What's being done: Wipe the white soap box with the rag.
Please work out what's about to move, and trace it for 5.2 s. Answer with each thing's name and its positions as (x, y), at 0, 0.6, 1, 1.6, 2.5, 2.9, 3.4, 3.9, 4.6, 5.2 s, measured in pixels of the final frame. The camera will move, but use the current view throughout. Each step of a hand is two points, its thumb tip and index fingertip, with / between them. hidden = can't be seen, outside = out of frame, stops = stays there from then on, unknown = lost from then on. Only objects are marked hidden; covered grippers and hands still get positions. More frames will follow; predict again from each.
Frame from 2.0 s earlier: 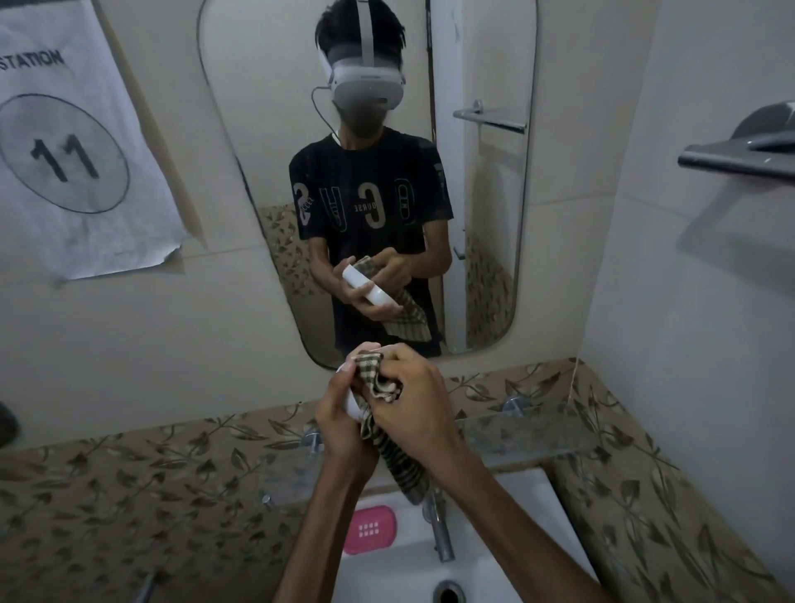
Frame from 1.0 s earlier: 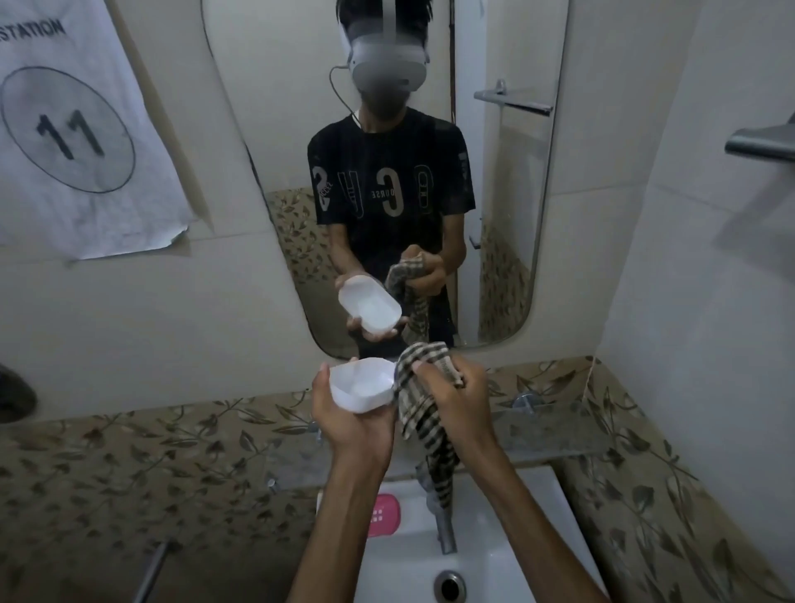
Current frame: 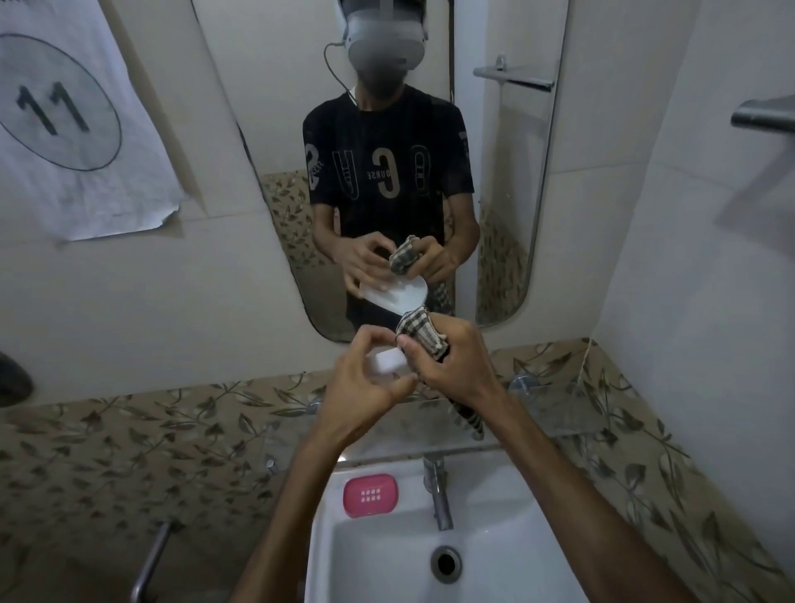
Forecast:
white soap box: (390, 362) (389, 364) (390, 357) (393, 367) (386, 369) (391, 362) (390, 381) (393, 368) (383, 367) (382, 365)
checkered rag: (425, 338) (412, 347) (424, 337) (436, 379) (416, 353) (427, 398) (408, 348) (429, 348) (429, 384) (420, 391)
left hand: (411, 374)/(401, 343) (397, 368)/(403, 373) (396, 379)/(404, 379) (410, 398)/(406, 358) (404, 379)/(415, 354) (407, 383)/(411, 348) (413, 380)/(418, 377) (403, 401)/(413, 388) (394, 410)/(404, 388) (396, 381)/(397, 355)
right hand: (405, 333)/(419, 346) (395, 343)/(406, 342) (405, 322)/(414, 326) (407, 320)/(400, 331) (397, 332)/(400, 339) (402, 334)/(394, 342) (388, 348)/(396, 350) (407, 324)/(413, 333) (398, 322)/(393, 331) (391, 326)/(398, 333)

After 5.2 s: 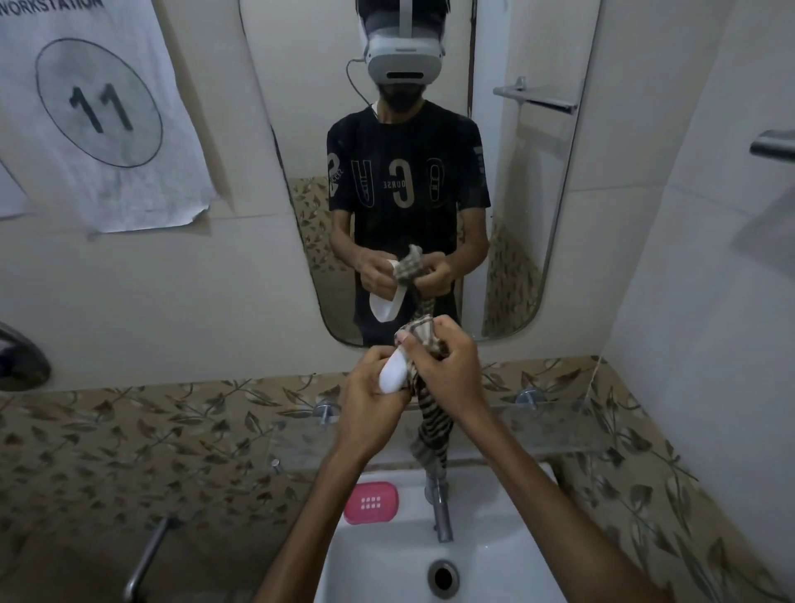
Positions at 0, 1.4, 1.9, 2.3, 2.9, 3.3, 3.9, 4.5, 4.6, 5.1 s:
white soap box: (394, 370) (379, 375) (394, 394) (377, 367) (384, 358) (383, 379) (376, 358) stops
checkered rag: (430, 398) (420, 422) (425, 361) (407, 357) (362, 398) (420, 342) (404, 404) (409, 444) (413, 437) (415, 422)
left hand: (407, 387)/(409, 361) (378, 361)/(391, 350) (394, 380)/(410, 365) (373, 353)/(391, 340) (348, 351)/(394, 361) (360, 362)/(382, 357) (351, 348)/(377, 340) (349, 363)/(371, 356) (356, 371)/(377, 365) (381, 350)/(398, 361)
right hand: (404, 332)/(410, 339) (401, 347)/(394, 368) (406, 337)/(409, 349) (396, 351)/(396, 363) (353, 396)/(353, 382) (404, 320)/(416, 353) (414, 360)/(405, 391) (406, 369)/(391, 380) (406, 367)/(396, 372) (388, 392)/(385, 398)

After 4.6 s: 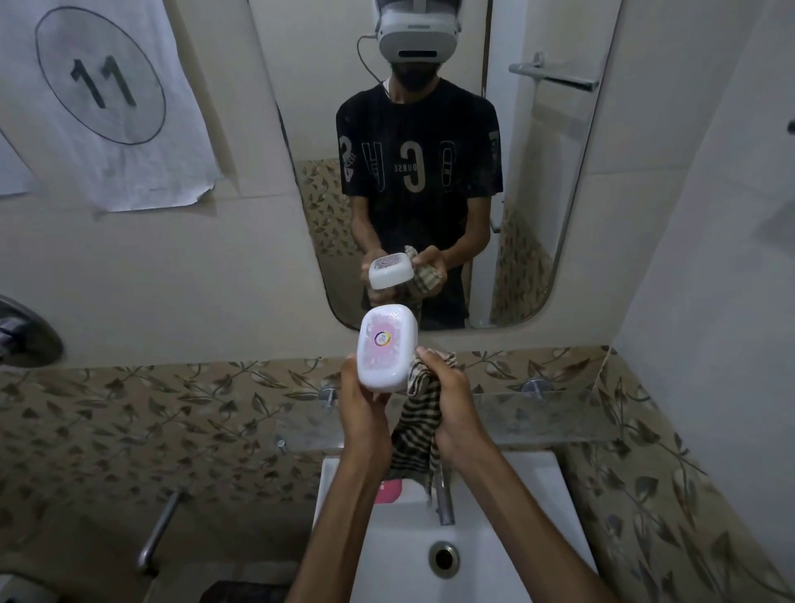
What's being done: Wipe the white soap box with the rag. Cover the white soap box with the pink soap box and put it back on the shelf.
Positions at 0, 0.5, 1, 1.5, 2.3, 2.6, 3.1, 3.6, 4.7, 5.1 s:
white soap box: (386, 348) (386, 346) (394, 361) (392, 393) (385, 393) (377, 411) (384, 486) (386, 502) (322, 528) (310, 519)
pink soap box: (389, 491) (389, 491) (389, 491) (389, 491) (389, 491) (389, 491) (389, 491) (389, 491) (322, 480) (251, 495)
checkered rag: (417, 423) (417, 408) (399, 406) (395, 382) (404, 426) (426, 458) (495, 501) (478, 470) (508, 472) (508, 472)
left hand: (361, 356)/(383, 350) (386, 335)/(404, 347) (372, 339)/(406, 352) (380, 358)/(411, 355) (369, 366)/(388, 371) (354, 380)/(383, 384) (353, 458)/(388, 460) (360, 473)/(384, 477) (299, 497)/(338, 510) (289, 488)/(327, 495)
right hand: (411, 353)/(402, 358) (393, 378)/(390, 383) (392, 398)/(399, 400) (398, 376)/(397, 367) (401, 424)/(412, 438) (420, 426)/(421, 435) (509, 498)/(510, 500) (498, 474)/(485, 454) (366, 502)/(369, 462) (316, 496)/(325, 485)

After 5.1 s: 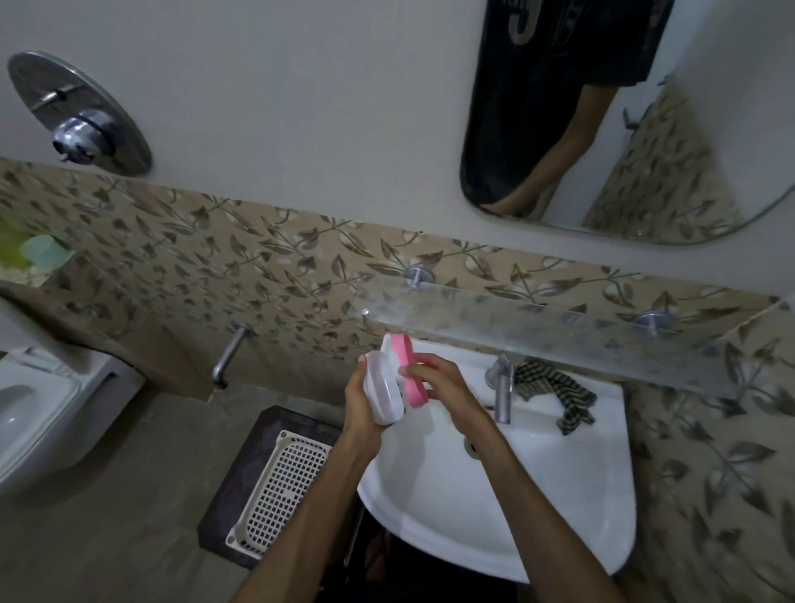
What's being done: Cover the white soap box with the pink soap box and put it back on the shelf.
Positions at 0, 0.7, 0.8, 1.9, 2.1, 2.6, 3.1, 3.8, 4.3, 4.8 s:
white soap box: (383, 388) (395, 379) (394, 382) (407, 352) (422, 358) (462, 373) hidden hidden hidden (532, 346)
pink soap box: (407, 369) (399, 374) (398, 375) (446, 354) (467, 358) (514, 376) (548, 339) (536, 320) stops
left hand: (368, 357)/(399, 371) (386, 345)/(408, 353) (385, 346)/(409, 356) (411, 336)/(452, 339) (434, 337)/(471, 342) (488, 331)/(499, 339) (491, 304)/(510, 310) (494, 298)/(502, 302) (498, 296)/(501, 300) (465, 364)/(473, 355)
right hand: (397, 372)/(400, 362) (393, 376)/(414, 352) (395, 377)/(414, 353) (417, 374)/(455, 329) (434, 376)/(474, 330) (481, 406)/(506, 334) (579, 339)/(560, 327) (579, 318)/(562, 328) (577, 321)/(566, 334) (591, 430)/(585, 431)

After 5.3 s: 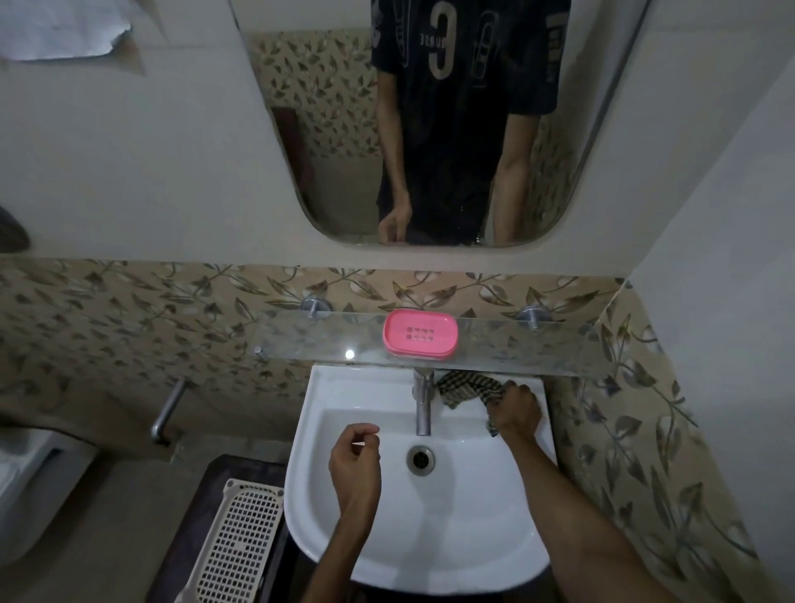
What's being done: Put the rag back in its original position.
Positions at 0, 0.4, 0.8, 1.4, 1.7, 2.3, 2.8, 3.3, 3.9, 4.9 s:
checkered rag: (470, 390) (469, 393) (493, 413) (474, 424) (452, 425) (393, 448) (344, 414) (263, 448) (199, 528) (199, 537)
left hand: (369, 440)/(379, 432) (381, 455)/(391, 451) (404, 464)/(417, 463) (427, 433)/(447, 443) (389, 415)/(386, 409) (382, 388)/(362, 360) (301, 374)/(284, 344) (174, 443)/(162, 420) outside outside
right hand: (492, 400)/(509, 394) (498, 396)/(500, 399) (498, 389)/(504, 397) (487, 402)/(483, 384) (497, 455)/(505, 406) (418, 486)/(401, 474) (372, 427)/(348, 448) (326, 432)/(331, 428) (227, 468)/(219, 459) (237, 466)/(242, 453)

